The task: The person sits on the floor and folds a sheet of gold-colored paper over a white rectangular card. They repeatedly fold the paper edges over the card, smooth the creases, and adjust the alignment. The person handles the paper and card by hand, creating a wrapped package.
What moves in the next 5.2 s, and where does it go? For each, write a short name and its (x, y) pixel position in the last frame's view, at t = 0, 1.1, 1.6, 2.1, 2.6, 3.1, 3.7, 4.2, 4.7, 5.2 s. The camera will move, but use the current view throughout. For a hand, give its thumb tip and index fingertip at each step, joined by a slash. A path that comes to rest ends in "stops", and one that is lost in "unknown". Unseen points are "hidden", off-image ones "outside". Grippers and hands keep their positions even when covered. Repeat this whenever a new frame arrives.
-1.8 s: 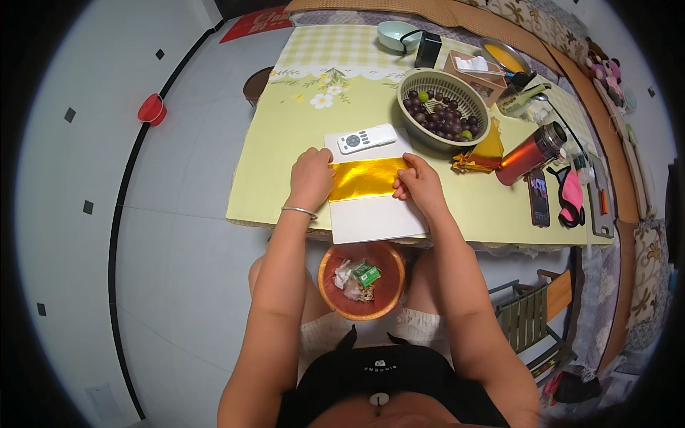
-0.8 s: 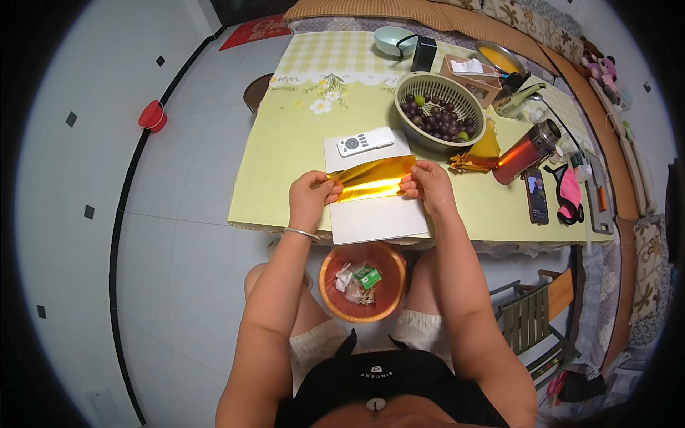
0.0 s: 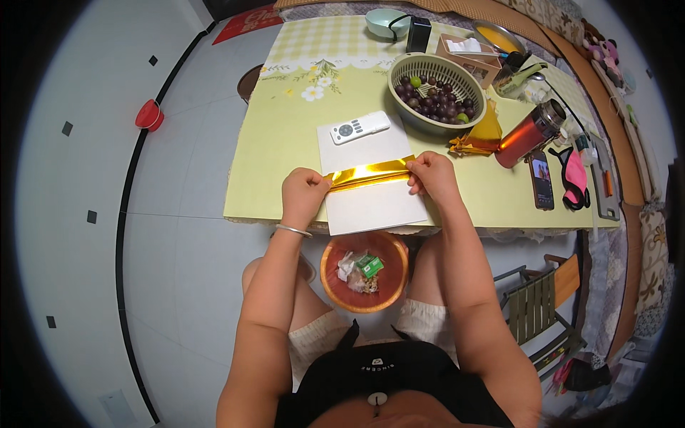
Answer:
left hand: (326, 180)/(320, 185) (345, 190)/(363, 178) (338, 199)/(338, 178) (384, 204)/(347, 166) (369, 206)/(327, 170) (385, 210)/(365, 174) (375, 191)/(365, 176) (379, 189)/(366, 177) (372, 173)/(365, 170) (381, 167)/(376, 166)
right hand: (408, 162)/(413, 170) (411, 170)/(417, 165) (368, 204)/(378, 167) (371, 200)/(381, 164) (401, 191)/(412, 156) (424, 168)/(421, 155) (423, 160)/(422, 153) (429, 158)/(423, 159) (424, 156)/(419, 156) (404, 165)/(399, 159)

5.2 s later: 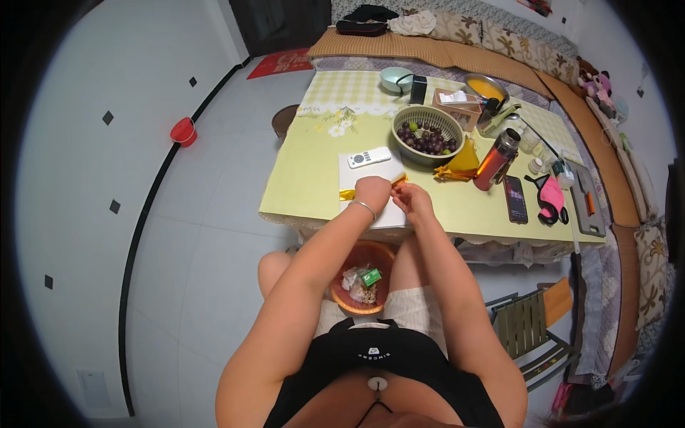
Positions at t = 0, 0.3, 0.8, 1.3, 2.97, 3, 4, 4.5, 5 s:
gold foil paper sheet: (377, 188) (377, 156) (398, 174) (374, 205) (374, 202) (374, 202) (373, 201) (372, 202) (373, 209)
left hand: (385, 189)/(381, 188) (377, 154)/(376, 156) (360, 185)/(375, 179) (379, 245)/(376, 225) (385, 231)/(377, 199) (385, 231)/(377, 199) (378, 235)/(378, 199) (361, 224)/(347, 190) (384, 229)/(383, 218)
right hand: (403, 189)/(399, 185) (401, 192)/(399, 186) (407, 195)/(419, 167) (391, 227)/(391, 219) (397, 196)/(405, 195) (397, 196)/(405, 195) (363, 220)/(374, 192) (381, 227)/(396, 197) (401, 228)/(402, 218)

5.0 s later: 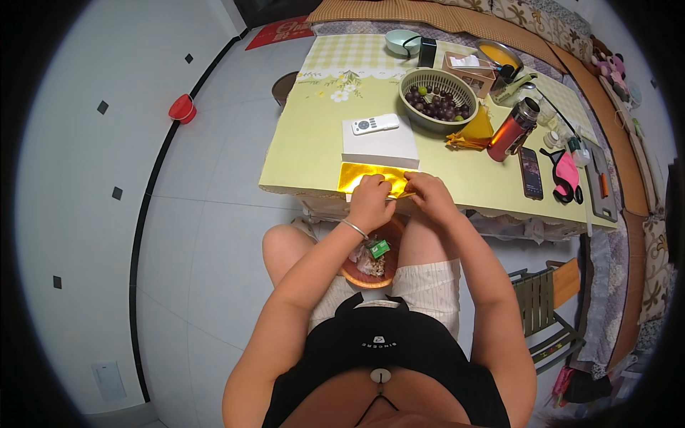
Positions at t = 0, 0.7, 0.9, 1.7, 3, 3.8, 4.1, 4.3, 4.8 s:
left hand: (390, 200)/(389, 189) (385, 181)/(378, 185) (387, 182)/(379, 185) (386, 181)/(377, 185) (358, 180)/(358, 175) (354, 175)/(355, 165) (353, 172)/(352, 162) (355, 189)/(357, 177) (364, 181)/(360, 178)
right hand: (408, 198)/(409, 188) (399, 195)/(397, 171) (391, 207)/(390, 174) (392, 214)/(386, 176) (371, 191)/(380, 190) (375, 188)/(374, 173) (375, 189)/(374, 173) (374, 189)/(373, 172) (377, 186)/(374, 166)

